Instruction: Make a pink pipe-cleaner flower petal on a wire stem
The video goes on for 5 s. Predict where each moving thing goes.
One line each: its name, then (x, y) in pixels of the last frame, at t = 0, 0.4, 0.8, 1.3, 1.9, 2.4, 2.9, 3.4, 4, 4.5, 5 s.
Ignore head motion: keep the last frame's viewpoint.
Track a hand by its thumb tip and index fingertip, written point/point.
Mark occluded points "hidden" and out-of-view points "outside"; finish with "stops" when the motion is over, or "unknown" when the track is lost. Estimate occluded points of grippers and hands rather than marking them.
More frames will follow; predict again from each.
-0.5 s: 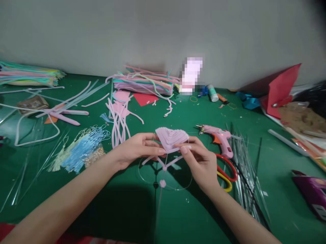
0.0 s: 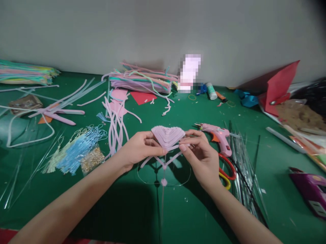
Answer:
short pink pipe cleaner: (167, 150) (168, 150) (168, 148) (168, 152) (168, 153) (167, 155) (165, 156) (162, 157) (162, 159) (157, 158) (164, 159)
left hand: (169, 154)/(169, 142) (173, 153)/(171, 142) (171, 153)/(168, 143) (172, 155)/(170, 147) (171, 156)/(169, 148) (170, 158)/(169, 148) (167, 147)/(167, 148) (168, 153)/(168, 145) (167, 155)/(166, 150) (167, 151)/(165, 148) (166, 159)/(166, 147)
right hand: (182, 146)/(181, 144) (181, 145)/(181, 144) (187, 140)/(184, 140) (184, 142)/(181, 145) (184, 143)/(180, 145) (184, 144)/(181, 143) (179, 145)/(179, 147) (178, 149)/(181, 140) (175, 158)/(173, 156) (165, 165)/(162, 166) (168, 158)/(163, 157)

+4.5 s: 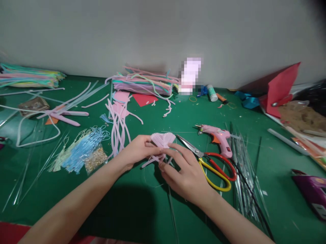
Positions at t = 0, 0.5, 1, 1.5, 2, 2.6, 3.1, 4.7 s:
pink pipe-cleaner petal on wire stem: (164, 150) (166, 155) (169, 154) (172, 153) (172, 151) (167, 154) (168, 157) (155, 162)
short pink pipe cleaner: (158, 158) (164, 160) (169, 156) (174, 149) (175, 155) (170, 152) (173, 155) (175, 127)
left hand: (167, 151)/(166, 149) (166, 159)/(167, 148) (167, 146)/(165, 150) (167, 153)/(168, 140) (180, 170)/(172, 161) (158, 148)/(156, 152) (173, 159)/(169, 146) (162, 156)/(161, 151)
right hand: (166, 165)/(162, 167) (169, 158)/(164, 157) (176, 154)/(170, 156) (174, 148)/(179, 153) (176, 154)/(182, 166) (177, 150)/(180, 159) (179, 150)/(181, 160) unknown

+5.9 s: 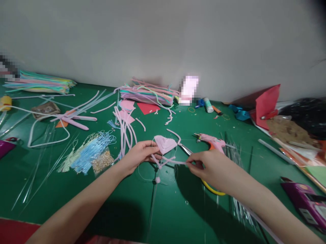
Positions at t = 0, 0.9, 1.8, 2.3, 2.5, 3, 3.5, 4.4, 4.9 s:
long pink pipe cleaner: (187, 164) (186, 170) (177, 170) (190, 192) (185, 187) (172, 187) (173, 186) (172, 185) (171, 179)
left hand: (161, 149)/(161, 151) (162, 150)/(163, 154) (162, 144)/(168, 154) (156, 154)/(153, 156) (155, 151)/(153, 155) (155, 142)/(153, 145) (163, 161)/(164, 158) (161, 174)/(165, 160) (160, 172)/(165, 160)
right hand: (189, 164)/(188, 170) (182, 167)/(179, 171) (172, 164)/(172, 168) (170, 165)/(170, 166) (171, 158)/(167, 156) (165, 166)/(163, 158) (165, 165)/(163, 157) (176, 172)/(180, 175) (177, 189)/(177, 193)

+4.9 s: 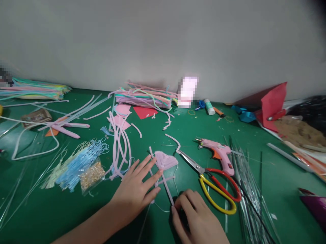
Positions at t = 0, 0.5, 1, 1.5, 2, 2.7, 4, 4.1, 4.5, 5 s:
long pink pipe cleaner: (170, 195) (172, 189) (166, 145) (152, 146) (140, 151) (135, 158) (130, 154) (130, 156) (131, 152) (131, 150)
left hand: (157, 186)/(163, 171) (156, 187)/(163, 172) (155, 185)/(163, 174) (155, 183)/(160, 174) (155, 184)/(161, 172) (155, 185)/(158, 176) (161, 172)/(166, 170) (161, 172)/(168, 168) (161, 169)/(167, 167) (161, 166)/(168, 166)
right hand: (178, 207)/(177, 213) (179, 204)/(166, 201) (161, 150)/(160, 158) (148, 143)/(149, 148) (147, 148)/(144, 148) (155, 167)/(151, 169) (170, 166)/(167, 168) (170, 167)/(168, 170) (172, 178)/(168, 178) (174, 178)/(169, 181)

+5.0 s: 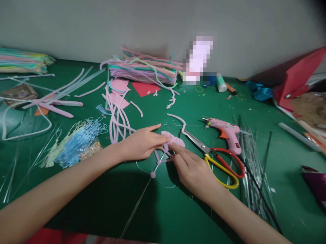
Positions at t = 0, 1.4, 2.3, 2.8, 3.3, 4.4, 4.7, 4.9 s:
pink pipe-cleaner petal on wire stem: (164, 152) (163, 152) (167, 153) (171, 143) (175, 144) (163, 151) stops
long pink pipe cleaner: (130, 129) (134, 124) (131, 124) (147, 129) (149, 125) (139, 136) stops
left hand: (163, 146)/(171, 146) (164, 144)/(166, 150) (168, 150)/(164, 132) (158, 139)/(147, 137) (162, 144)/(154, 137) (168, 150)/(164, 154) stops
right hand: (178, 157)/(172, 160) (176, 151)/(172, 151) (178, 150)/(177, 135) (189, 138)/(190, 124) (198, 139)/(201, 121) (193, 147)/(186, 141) (189, 150)/(183, 137) (190, 150)/(182, 136)

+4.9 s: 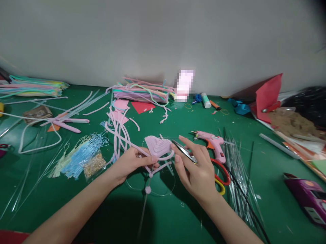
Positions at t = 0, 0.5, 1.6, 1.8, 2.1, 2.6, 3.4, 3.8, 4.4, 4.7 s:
pink pipe-cleaner petal on wire stem: (155, 159) (155, 162) (156, 163) (157, 163) (158, 165) (158, 169) (161, 163) (161, 163) (168, 160) (166, 162)
long pink pipe cleaner: (135, 146) (136, 147) (135, 147) (135, 147) (135, 148) (136, 150) (133, 155) (134, 153) (140, 149) (140, 146)
left hand: (159, 159)/(157, 163) (160, 162)/(158, 165) (162, 161)/(158, 166) (163, 162)/(159, 167) (163, 163)/(160, 168) (163, 171)/(160, 173) (163, 166)/(162, 164) (162, 163)/(160, 165) (119, 124)/(132, 131) (122, 126)/(127, 128)
right hand: (176, 158)/(169, 146) (174, 151)/(171, 146) (173, 153)/(173, 151) (173, 154)/(174, 151) (174, 152)/(177, 152) (175, 152)/(177, 156) (170, 159)/(171, 149) (167, 159)/(166, 155) (169, 155)/(167, 159) (167, 158)/(165, 161)

